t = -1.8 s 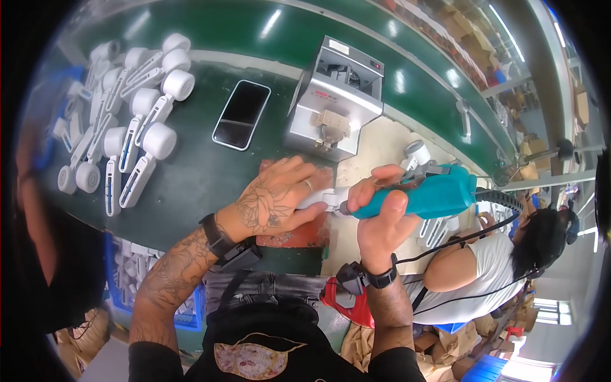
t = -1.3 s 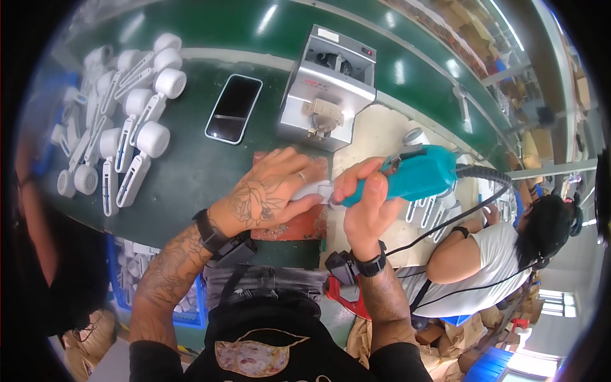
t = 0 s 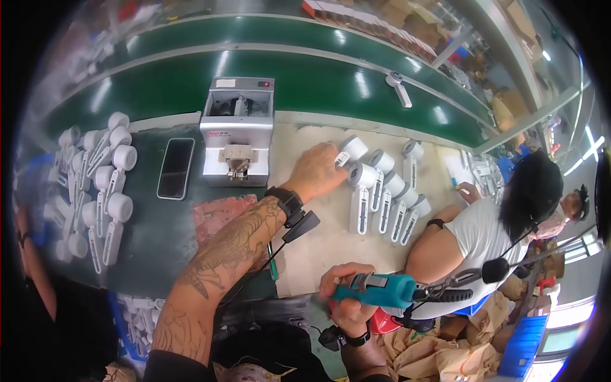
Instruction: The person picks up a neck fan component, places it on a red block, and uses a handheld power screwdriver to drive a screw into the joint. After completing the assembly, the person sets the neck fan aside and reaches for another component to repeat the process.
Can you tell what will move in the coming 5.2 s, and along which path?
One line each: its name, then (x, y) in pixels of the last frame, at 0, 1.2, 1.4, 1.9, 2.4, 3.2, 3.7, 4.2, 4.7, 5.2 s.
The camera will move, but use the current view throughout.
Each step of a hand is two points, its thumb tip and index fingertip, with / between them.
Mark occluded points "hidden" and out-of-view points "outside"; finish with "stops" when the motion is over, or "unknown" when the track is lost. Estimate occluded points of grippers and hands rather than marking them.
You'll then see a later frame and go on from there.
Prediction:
teal power screwdriver: (377, 289) (257, 108) (257, 112) (293, 167) (283, 174) (276, 191) (291, 185) (290, 178) (283, 143) (277, 144)
white folding fan: (342, 158) (247, 224) (247, 224) (254, 224) (255, 231) (254, 230) (252, 226) stops
left hand: (343, 171)/(334, 158) (247, 239)/(249, 207) (247, 237)/(249, 207) (251, 236)/(249, 209) (246, 232)/(247, 216) (242, 231)/(243, 218) (250, 237)/(250, 210) (251, 239)/(248, 212) (248, 231)/(247, 208) (242, 229)/(245, 207)
right hand: (348, 308)/(338, 267) (226, 115)/(229, 119) (226, 118)/(228, 124) (259, 172)/(260, 160) (262, 183)/(252, 168) (250, 205)/(244, 177) (261, 196)/(261, 168) (257, 187)/(260, 178) (247, 147)/(249, 149) (240, 148)/(243, 149)

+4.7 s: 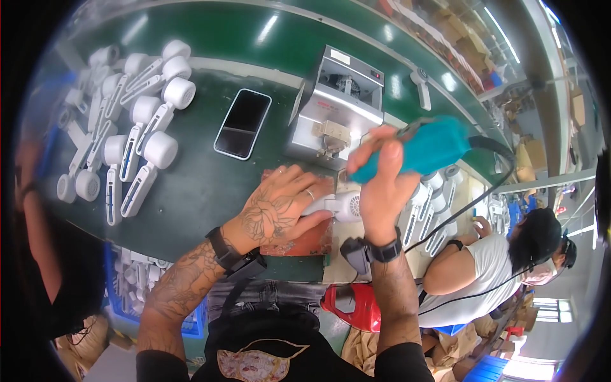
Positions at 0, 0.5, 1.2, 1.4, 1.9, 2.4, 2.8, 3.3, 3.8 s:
teal power screwdriver: (418, 151) (415, 150) (413, 194) (403, 189) (421, 270) (435, 301) (442, 262) (432, 209) (424, 199)
white folding fan: (330, 205) (327, 205) (326, 203) (317, 208) hidden hidden hidden hidden hidden
white folding fan: hidden hidden hidden hidden (423, 208) (418, 207) (379, 211) (336, 213) (332, 212)
left hand: (322, 214)/(328, 190) (317, 210)/(327, 188) (321, 209)/(329, 182) (317, 220)/(325, 195) (127, 125)/(113, 105) (413, 214)/(402, 205) (357, 220)/(358, 204) (329, 217)/(331, 198) (327, 222)/(329, 198)
right hand: (390, 141)/(369, 138) (384, 140)/(367, 136) (383, 197)/(368, 188) (380, 195)/(366, 187) (411, 284)/(393, 251) (420, 310)/(407, 277) (431, 273)/(407, 242) (421, 220)/(389, 176) (412, 208)/(379, 170)

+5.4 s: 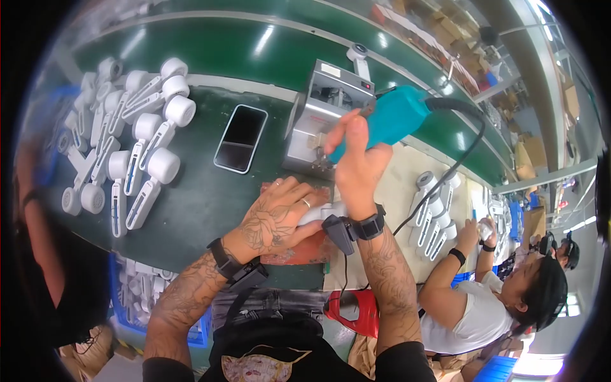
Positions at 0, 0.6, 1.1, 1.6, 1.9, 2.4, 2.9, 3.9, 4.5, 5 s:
teal power screwdriver: (385, 121) (398, 180) (406, 158) (402, 157) (409, 205) (403, 200) (435, 287) (435, 288) (451, 219) (393, 124)
white folding fan: (322, 213) (326, 215) (325, 214) (323, 214) (325, 215) (326, 218) (203, 185) hidden hidden hidden
white folding fan: hidden hidden hidden hidden hidden hidden hidden (427, 193) (341, 219) (322, 213)
left hand: (319, 226)/(326, 200) (321, 226)/(324, 196) (321, 226)/(319, 201) (313, 221)/(317, 200) (315, 222)/(323, 195) (320, 221)/(324, 200) (208, 196)/(201, 173) (411, 199)/(404, 192) (319, 224)/(324, 206) (318, 229)/(326, 200)
right hand: (359, 118)/(346, 120) (370, 181)/(355, 177) (379, 148)/(361, 145) (368, 149)/(352, 149) (382, 210)/(365, 185) (377, 203)/(362, 196) (439, 290)/(414, 265) (420, 299)/(405, 271) (446, 223)/(413, 197) (365, 118)/(355, 115)

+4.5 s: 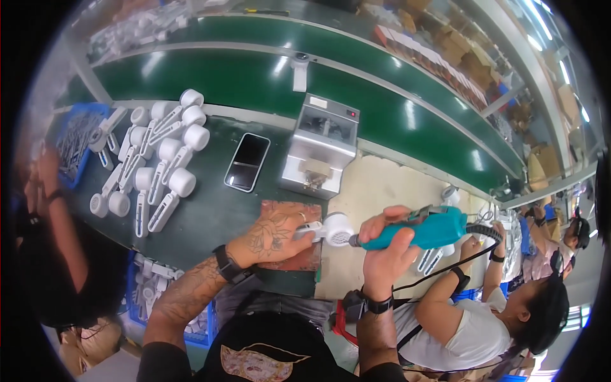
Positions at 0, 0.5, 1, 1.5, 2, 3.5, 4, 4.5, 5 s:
teal power screwdriver: (420, 230) (364, 146) (377, 195) (367, 196) (371, 157) (410, 256) (388, 274) (404, 301) (401, 280)
white folding fan: (318, 229) (314, 228) (317, 227) (314, 228) (315, 228) (290, 233) hidden hidden hidden
white folding fan: (428, 232) (428, 232) (428, 232) (428, 232) (428, 232) (428, 232) (428, 232) (408, 212) (378, 206)
left hand: (310, 236)/(316, 220) (309, 240)/(317, 215) (312, 238)/(316, 214) (312, 239)/(314, 217) (309, 239)/(315, 212) (281, 250)/(281, 230) (322, 201)/(320, 185) (415, 219)/(401, 210) (372, 218)/(362, 204)
right hand: (410, 233)/(387, 211) (337, 142)/(334, 140) (353, 193)/(344, 183) (341, 195)/(336, 194) (342, 151)/(338, 147) (416, 263)/(389, 236) (362, 278)/(358, 258) (380, 307)/(377, 283) (372, 279)/(377, 260)

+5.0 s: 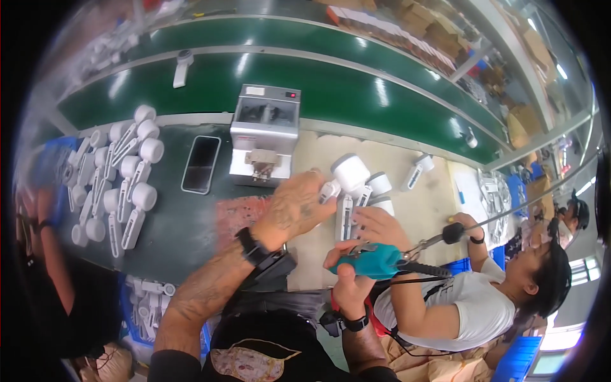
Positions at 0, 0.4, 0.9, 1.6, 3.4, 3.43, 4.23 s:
teal power screwdriver: (370, 262) (359, 226) (292, 126) (321, 170) (319, 167) (317, 169) (316, 172)
white folding fan: (334, 186) (268, 215) (258, 214) (264, 213) (262, 213) (261, 214) (269, 218)
left hand: (333, 200)/(321, 187) (272, 220)/(269, 206) (270, 227)/(272, 204) (275, 226)/(274, 204) (270, 222)/(271, 202) (270, 221)/(271, 202) (267, 218)/(272, 209)
right hand: (336, 265)/(342, 243) (334, 239)/(322, 209) (263, 126)/(265, 126) (290, 171)/(291, 165) (291, 168)/(288, 161) (290, 169)/(286, 163) (293, 174)/(284, 166)

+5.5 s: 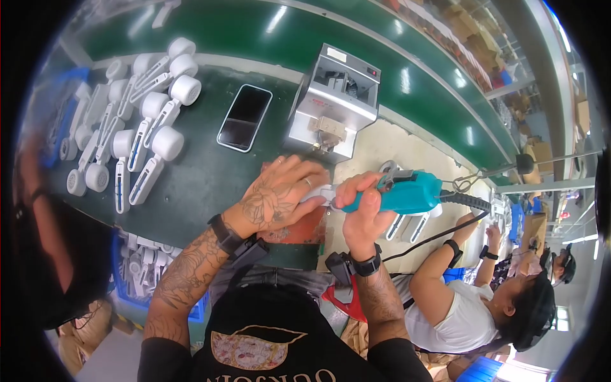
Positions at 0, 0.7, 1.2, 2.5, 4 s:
teal power screwdriver: (396, 194) (432, 262) (417, 271) (379, 116) (384, 115)
white folding fan: (322, 195) (192, 133) (103, 130) stops
white folding fan: hidden (394, 196) (394, 196) (316, 196) (316, 195)
left hand: (318, 202)/(323, 180) (185, 154)/(177, 136) (384, 206)/(367, 190) (313, 209)/(322, 180) (313, 207)/(321, 177)
right hand: (371, 193)/(360, 183) (429, 266)/(406, 235) (400, 284)/(388, 249) (356, 108)/(345, 105) (365, 109)/(353, 105)

